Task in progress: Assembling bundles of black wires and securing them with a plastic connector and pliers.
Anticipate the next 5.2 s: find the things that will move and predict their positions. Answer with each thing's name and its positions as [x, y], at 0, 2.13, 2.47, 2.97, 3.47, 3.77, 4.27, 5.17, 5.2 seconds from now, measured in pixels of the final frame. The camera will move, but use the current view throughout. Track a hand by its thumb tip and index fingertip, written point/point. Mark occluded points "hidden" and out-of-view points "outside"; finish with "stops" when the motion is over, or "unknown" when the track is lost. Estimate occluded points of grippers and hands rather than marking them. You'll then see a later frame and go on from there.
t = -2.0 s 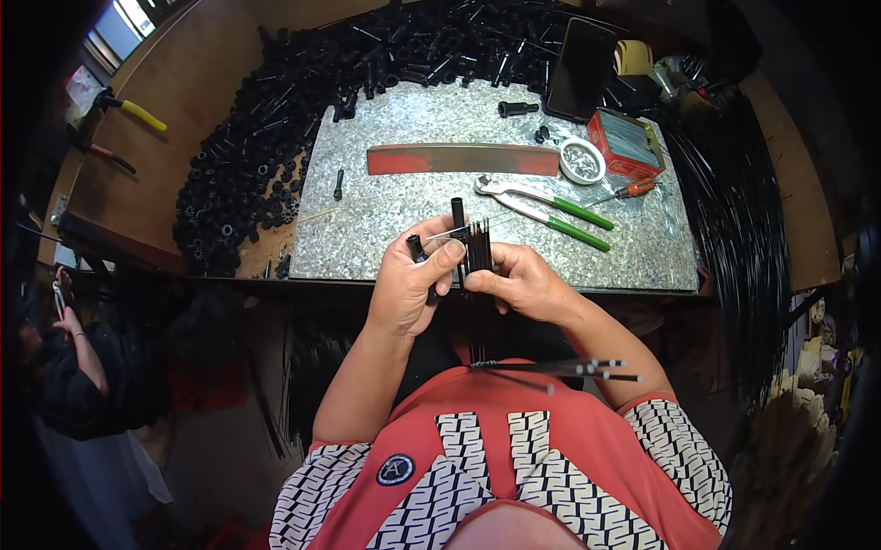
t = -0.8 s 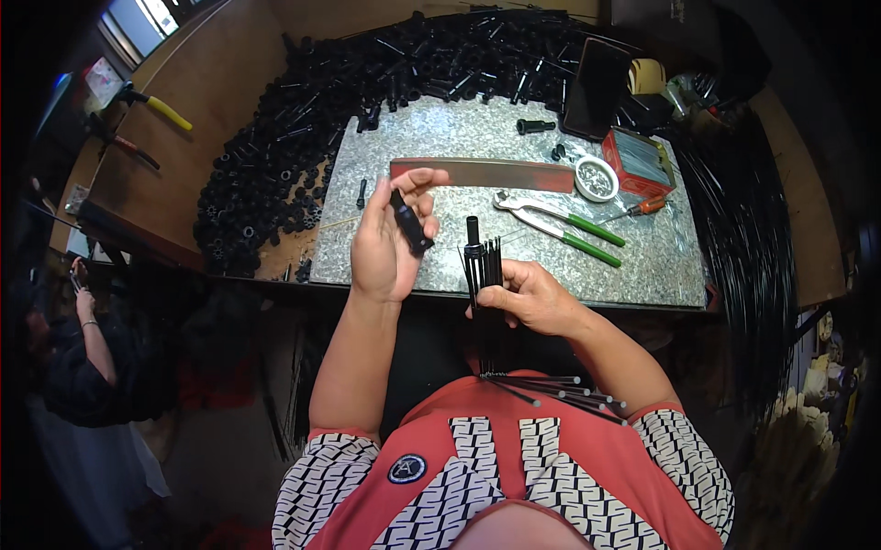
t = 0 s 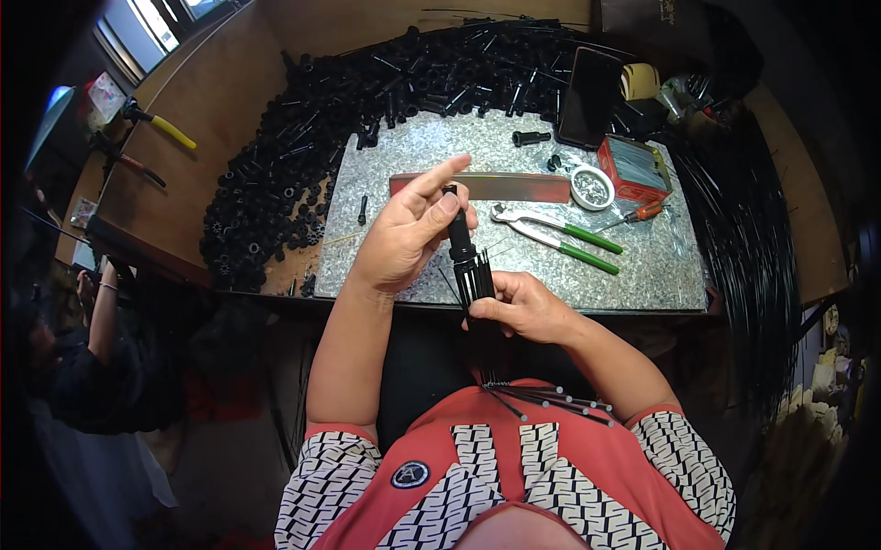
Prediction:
long black plastic connector: [457, 224] [480, 221] [480, 220] [479, 222] [463, 225] [450, 229] [444, 228] [424, 236] [425, 234]
left hand: [454, 195]/[473, 170] [472, 259]/[506, 257] [470, 259]/[505, 258] [465, 260]/[498, 245] [453, 262]/[487, 253] [447, 265]/[475, 244] [444, 265]/[467, 244] [431, 271]/[463, 242] [430, 271]/[461, 241]
right hand: [471, 305]/[473, 310] [467, 216]/[488, 184] [467, 212]/[484, 184] [489, 274]/[492, 243] [479, 275]/[488, 248] [473, 280]/[488, 281] [471, 278]/[481, 301] [461, 288]/[469, 308] [460, 287]/[469, 307]

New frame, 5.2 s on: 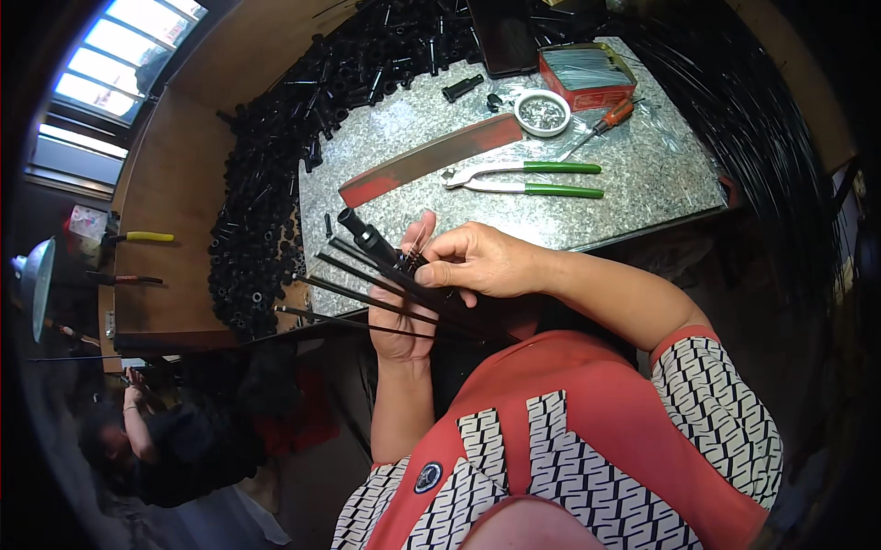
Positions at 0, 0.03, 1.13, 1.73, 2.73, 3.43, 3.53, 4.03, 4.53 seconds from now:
bundle of black wire ribs: [438, 302] [439, 302] [361, 294] [331, 301] [336, 328] [327, 355] [327, 354] [333, 360] [352, 324]
long black plastic connector: [369, 239] [369, 238] [338, 253] [323, 258] [327, 293] [319, 343] [318, 342] [327, 346] [332, 305]
left hand: [387, 270]/[416, 227] [386, 270]/[413, 226] [334, 276]/[342, 252] [343, 290]/[329, 268] [358, 325]/[350, 290] [355, 341]/[325, 329] [355, 338]/[330, 330] [363, 339]/[340, 333] [397, 306]/[375, 301]
right hand: [420, 276]/[440, 291] [419, 276]/[440, 291] [378, 292]/[403, 284] [363, 293]/[393, 288] [374, 334]/[396, 325] [373, 348]/[381, 343] [368, 352]/[383, 339] [376, 351]/[386, 340] [513, 221]/[521, 189]

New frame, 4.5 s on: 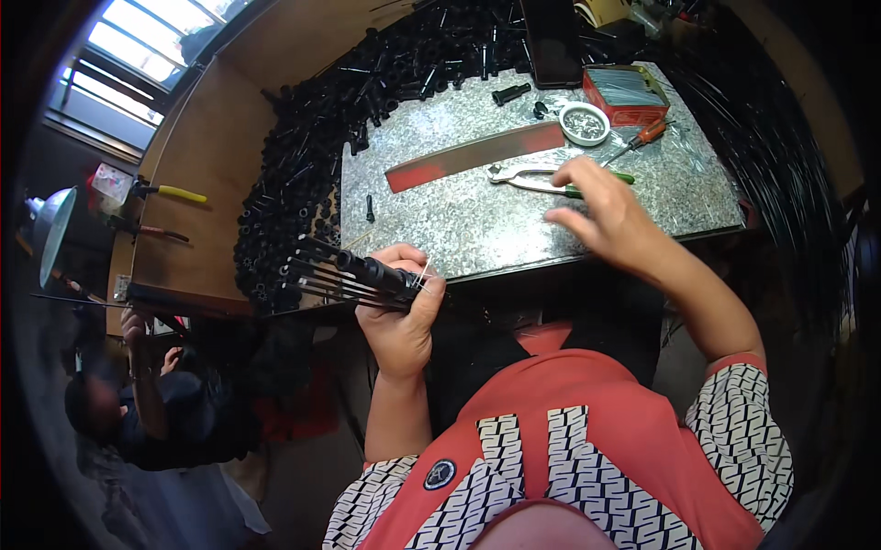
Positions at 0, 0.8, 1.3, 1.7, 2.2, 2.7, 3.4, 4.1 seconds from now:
bundle of black wire ribs: [392, 293] [403, 293] [416, 282] [429, 280] [435, 280] [429, 270] [409, 269] [396, 271]
long black plastic connector: [374, 272] [396, 283] [420, 275] [431, 271] [438, 270] [433, 260] [414, 256] [402, 261]
green-handled pliers: [557, 180] [554, 178] [545, 216] [545, 260] [542, 300] [542, 298] [533, 271] [530, 279]
left hand: [440, 280]/[419, 273] [453, 275]/[436, 277] [488, 307]/[440, 247] [495, 304]/[457, 251] [502, 306]/[477, 269] [500, 303]/[476, 265] [465, 300]/[456, 249] [464, 300]/[441, 241]
right hand: [555, 215]/[564, 186] [573, 234]/[590, 228] [578, 205]/[577, 183] [586, 256]/[580, 238] [575, 335]/[567, 297] [573, 343]/[568, 305] [564, 292]/[556, 252] [561, 303]/[570, 281]

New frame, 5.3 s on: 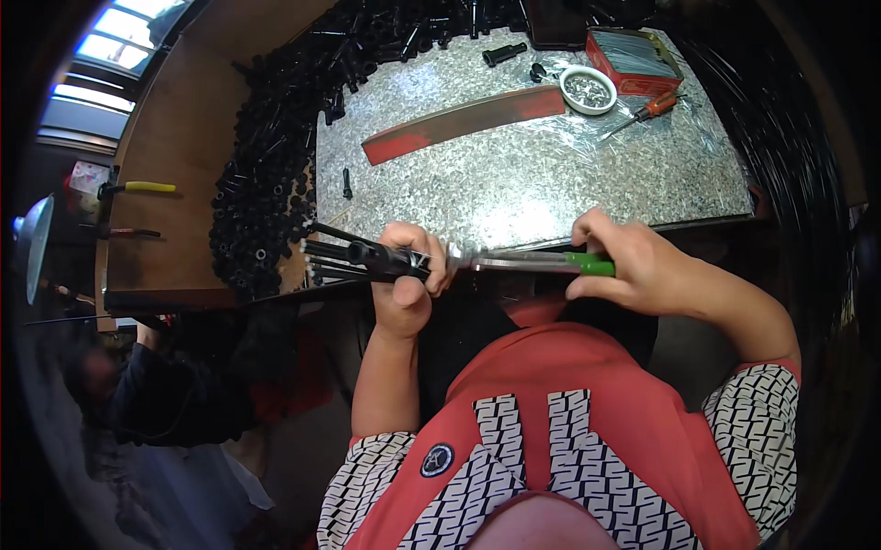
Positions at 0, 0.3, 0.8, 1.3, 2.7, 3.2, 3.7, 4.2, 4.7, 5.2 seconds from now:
bundle of black wire ribs: [372, 267] [352, 256] [378, 254] [386, 246] [396, 262] [427, 263] [414, 260] [394, 257] [377, 288] [360, 284]
long black plastic connector: [384, 258] [358, 251] [390, 249] [396, 237] [415, 261] [446, 261] [434, 251] [411, 249] [406, 282] [396, 281]
green-handled pliers: [537, 261] [591, 168] [545, 207] [549, 218] [547, 275] [561, 265] [544, 265] [557, 201] [565, 78] [542, 72]
left hand: [401, 300]/[422, 254] [386, 285]/[404, 249] [458, 289]/[425, 251] [472, 270]/[435, 244] [466, 325]/[468, 241] [505, 323]/[496, 249] [489, 314]/[482, 230] [476, 274]/[451, 222] [474, 292]/[428, 230] [457, 289]/[415, 226]
right hand: [577, 296]/[586, 251] [612, 233]/[641, 220] [592, 190]/[602, 170] [604, 202]/[622, 207] [594, 306]/[597, 246] [616, 291]/[584, 239] [587, 294]/[563, 265] [573, 222]/[587, 213] [613, 96]/[613, 92] [595, 88]/[592, 87]

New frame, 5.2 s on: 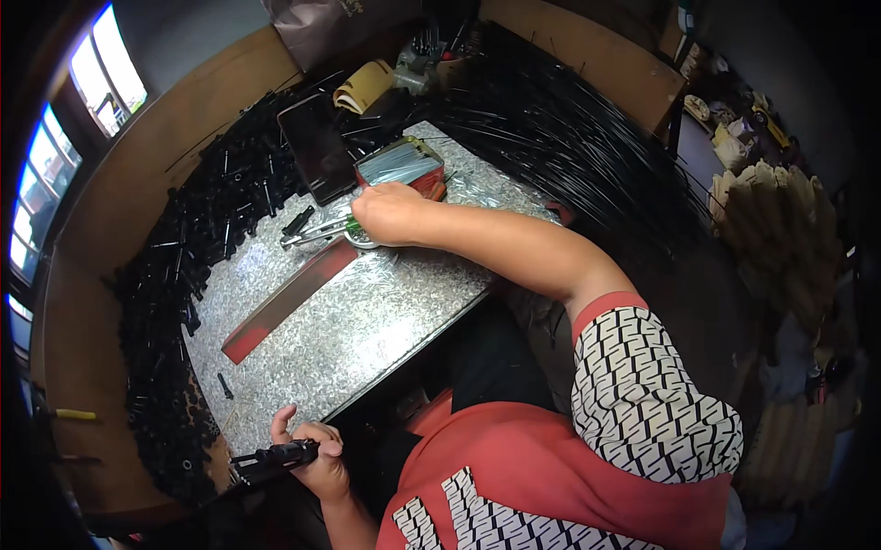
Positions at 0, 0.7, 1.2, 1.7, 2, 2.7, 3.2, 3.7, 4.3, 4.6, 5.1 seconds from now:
bundle of black wire ribs: [268, 465] [265, 457] [265, 461] [265, 462] [254, 469] [272, 468] [279, 461] [283, 453] [293, 459] [292, 457] [242, 479]
long black plastic connector: [292, 452] [287, 449] [287, 454] [287, 454] [284, 456] [277, 460] [284, 453] [289, 446] [300, 451] [303, 449] [256, 472]
green-handled pliers: [330, 228] [297, 423] [296, 432] [294, 436] [303, 463] [319, 441] [318, 440] [324, 433] [329, 442] [324, 447] [330, 405]
left hand: [336, 440]/[287, 405] [316, 453]/[276, 399] [316, 465]/[278, 403] [318, 465]/[273, 401] [322, 465]/[276, 403] [325, 479]/[296, 415] [327, 476]/[321, 411] [337, 463]/[318, 402] [356, 464]/[334, 415] [344, 433]/[335, 423] [258, 497]/[264, 418]
right hand: [376, 220]/[374, 218] [309, 436]/[299, 422] [310, 448]/[302, 436] [314, 449]/[306, 439] [319, 452]/[317, 440] [410, 391]/[341, 388] [397, 376]/[333, 388] [403, 370]/[340, 380] [420, 379]/[356, 391] [411, 397]/[351, 398] [409, 384]/[353, 358]

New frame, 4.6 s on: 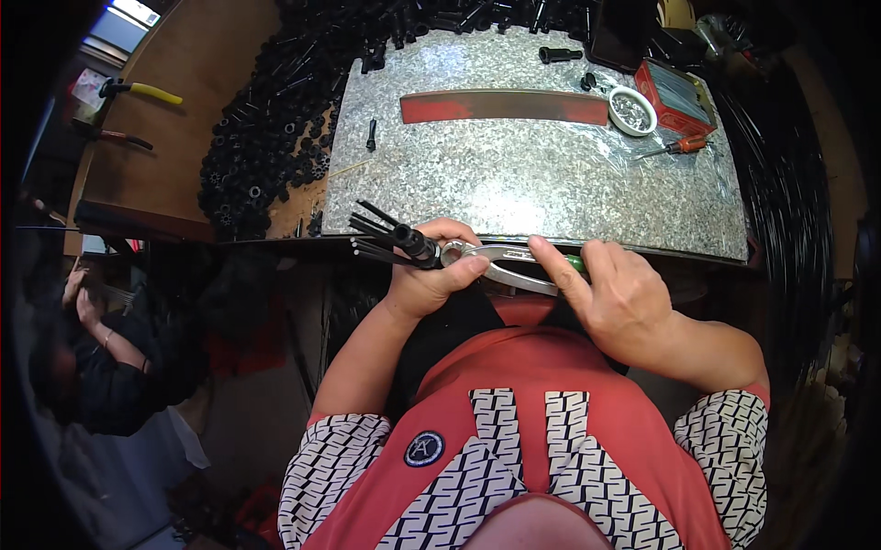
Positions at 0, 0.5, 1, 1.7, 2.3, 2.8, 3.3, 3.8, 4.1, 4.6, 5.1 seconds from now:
bundle of black wire ribs: [399, 247] [329, 235] [390, 241] [602, 262] [561, 256] [556, 232] [554, 212] [563, 175] [570, 180] [554, 194] [554, 186]
long black plastic connector: [418, 247] [354, 237] [260, 222] hidden hidden hidden hidden hidden hidden hidden hidden
green-handled pliers: [526, 267] [540, 226] [620, 185] stops
short black plastic cap: hidden hidden hidden hidden hidden hidden hidden hidden hidden [443, 74] [511, 72]
left hand: [481, 263]/[475, 246] [339, 268]/[408, 188] [240, 232]/[316, 163] [585, 288]/[543, 143] [596, 210]/[588, 98] [553, 141]/[546, 120] [556, 121]/[563, 90] [306, 144]/[301, 131] [325, 173]/[316, 166] [442, 92]/[438, 50] [500, 99]/[509, 48]
right hand: [582, 282]/[540, 236] [578, 268]/[556, 201] [542, 351]/[523, 298] [540, 301]/[549, 300] [560, 312]/[540, 261] [551, 192]/[550, 189] [556, 179]/[537, 151] [570, 111]/[554, 109] [585, 108]/[568, 103] [547, 138]/[546, 133] [538, 132]/[534, 128]

